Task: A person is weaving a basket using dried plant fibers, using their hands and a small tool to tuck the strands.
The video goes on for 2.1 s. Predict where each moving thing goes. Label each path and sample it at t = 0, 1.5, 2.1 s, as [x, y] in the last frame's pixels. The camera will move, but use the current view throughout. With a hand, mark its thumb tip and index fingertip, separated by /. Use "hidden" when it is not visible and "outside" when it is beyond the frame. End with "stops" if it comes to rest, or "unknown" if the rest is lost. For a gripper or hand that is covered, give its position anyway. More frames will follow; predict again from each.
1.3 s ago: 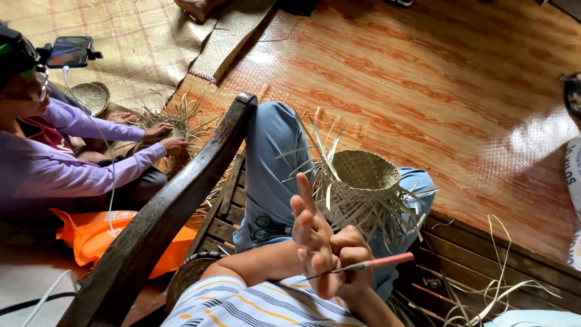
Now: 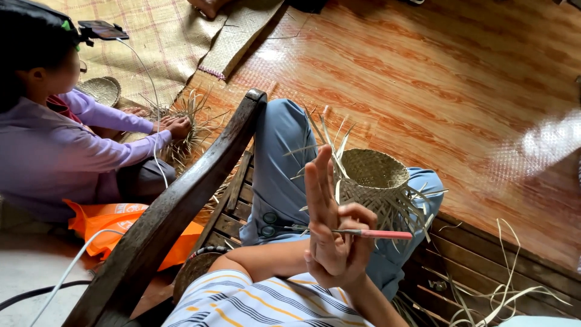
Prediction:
small metal tool with pink-red handle: [365, 233] [326, 170] [334, 175]
left hand: [316, 229]/[308, 167] [323, 120]/[352, 90] [339, 120]/[376, 109]
right hand: [311, 251]/[319, 229] [314, 196]/[327, 191] [332, 161]/[350, 162]

